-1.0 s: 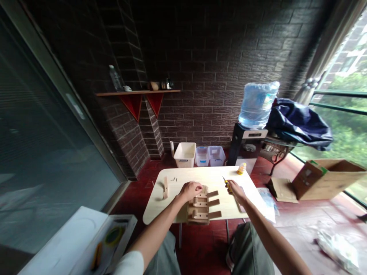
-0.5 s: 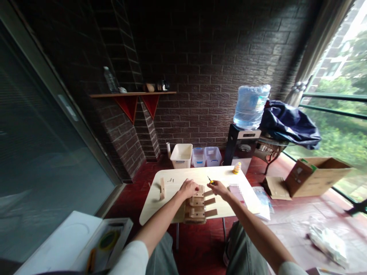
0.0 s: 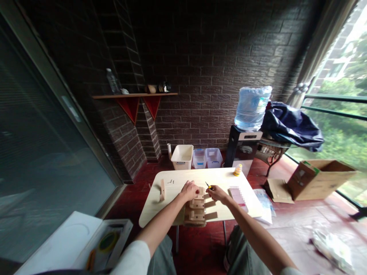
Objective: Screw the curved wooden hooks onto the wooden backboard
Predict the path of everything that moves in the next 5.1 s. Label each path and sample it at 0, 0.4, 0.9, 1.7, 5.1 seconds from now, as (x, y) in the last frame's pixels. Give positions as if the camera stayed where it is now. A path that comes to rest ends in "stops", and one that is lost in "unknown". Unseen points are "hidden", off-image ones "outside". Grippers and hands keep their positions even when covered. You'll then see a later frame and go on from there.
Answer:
small yellow and black screwdriver: (210, 187) (210, 188) (209, 189) (202, 188) hidden

